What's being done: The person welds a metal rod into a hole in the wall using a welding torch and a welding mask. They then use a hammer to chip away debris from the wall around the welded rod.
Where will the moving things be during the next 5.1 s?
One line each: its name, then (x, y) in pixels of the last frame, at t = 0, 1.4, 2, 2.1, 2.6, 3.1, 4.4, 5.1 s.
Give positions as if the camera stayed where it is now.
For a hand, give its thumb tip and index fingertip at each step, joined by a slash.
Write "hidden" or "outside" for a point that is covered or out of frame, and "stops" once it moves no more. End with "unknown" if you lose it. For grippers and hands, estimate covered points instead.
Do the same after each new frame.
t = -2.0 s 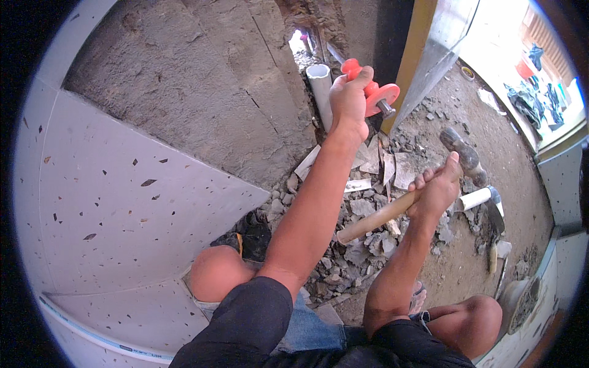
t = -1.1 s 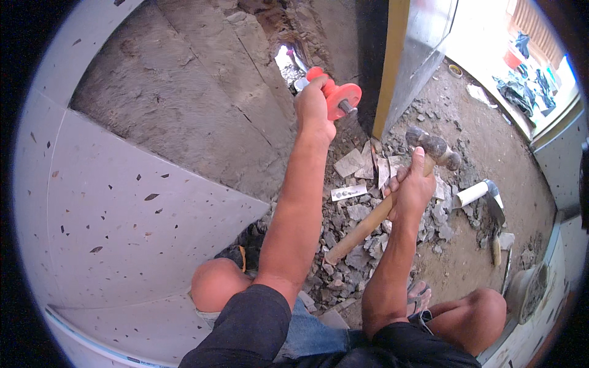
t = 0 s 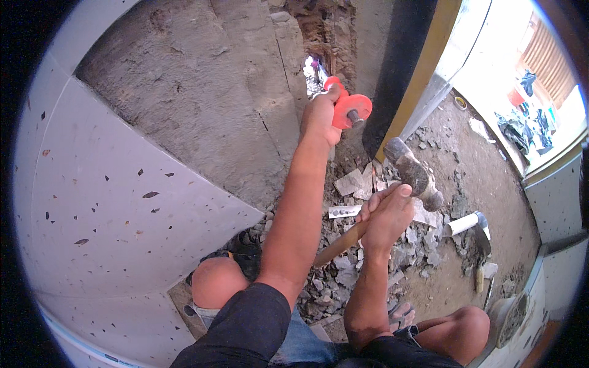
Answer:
steel chisel with orange grip and guard: (342, 101) hidden (542, 59) (542, 43) (499, 10) outside outside outside
ball-peen hammer with wooden handle: (391, 202) hidden hidden hidden (555, 98) (525, 39) outside outside
left hand: (332, 84)/(340, 89) (574, 173)/(579, 180) (536, 51)/(542, 57) unknown

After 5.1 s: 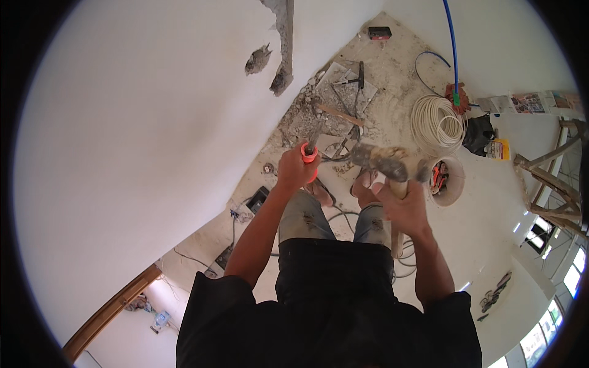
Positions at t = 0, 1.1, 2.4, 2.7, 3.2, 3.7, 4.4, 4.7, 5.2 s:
steel chisel with orange grip and guard: (309, 155) (303, 87) (284, 74) (281, 74) (283, 72) (285, 75) (281, 87) (284, 76) (286, 74)
ball-peen hammer with wooden handle: (397, 187) (349, 112) (337, 100) (328, 97) (331, 94) (322, 92) (336, 106) (337, 100) (331, 94)
left hand: (318, 159)/(311, 152) (301, 80)/(304, 81) (278, 73)/(278, 70) (273, 73)/(276, 69) (279, 74)/(278, 68) (282, 70)/(283, 68) (276, 84)/(281, 79) (281, 71)/(284, 65) (284, 68)/(285, 65)
right hand: (379, 184)/(382, 183) (342, 102)/(346, 106) (348, 93)/(335, 92) (333, 88)/(327, 92) (321, 84)/(322, 85) (318, 82)/(321, 85) (338, 90)/(335, 97) (344, 91)/(336, 93) (321, 86)/(320, 85)

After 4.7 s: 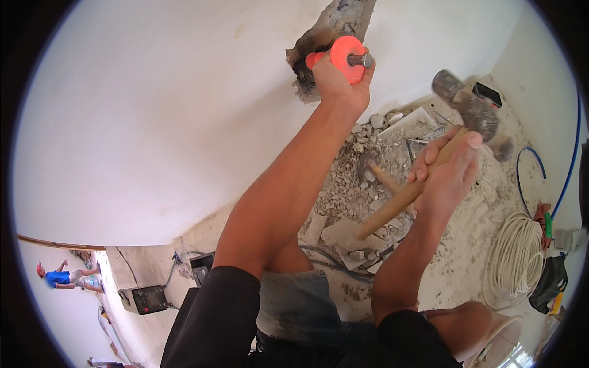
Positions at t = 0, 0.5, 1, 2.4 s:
ball-peen hammer with wooden handle: (445, 155) (430, 137) (451, 187) (454, 165)
left hand: (333, 49)/(344, 42) (342, 44)/(345, 41) (322, 45)/(351, 47) (368, 116)/(362, 109)
right hand: (480, 134)/(447, 136) (418, 100)/(408, 107) (477, 147)/(461, 159) (468, 118)/(455, 135)

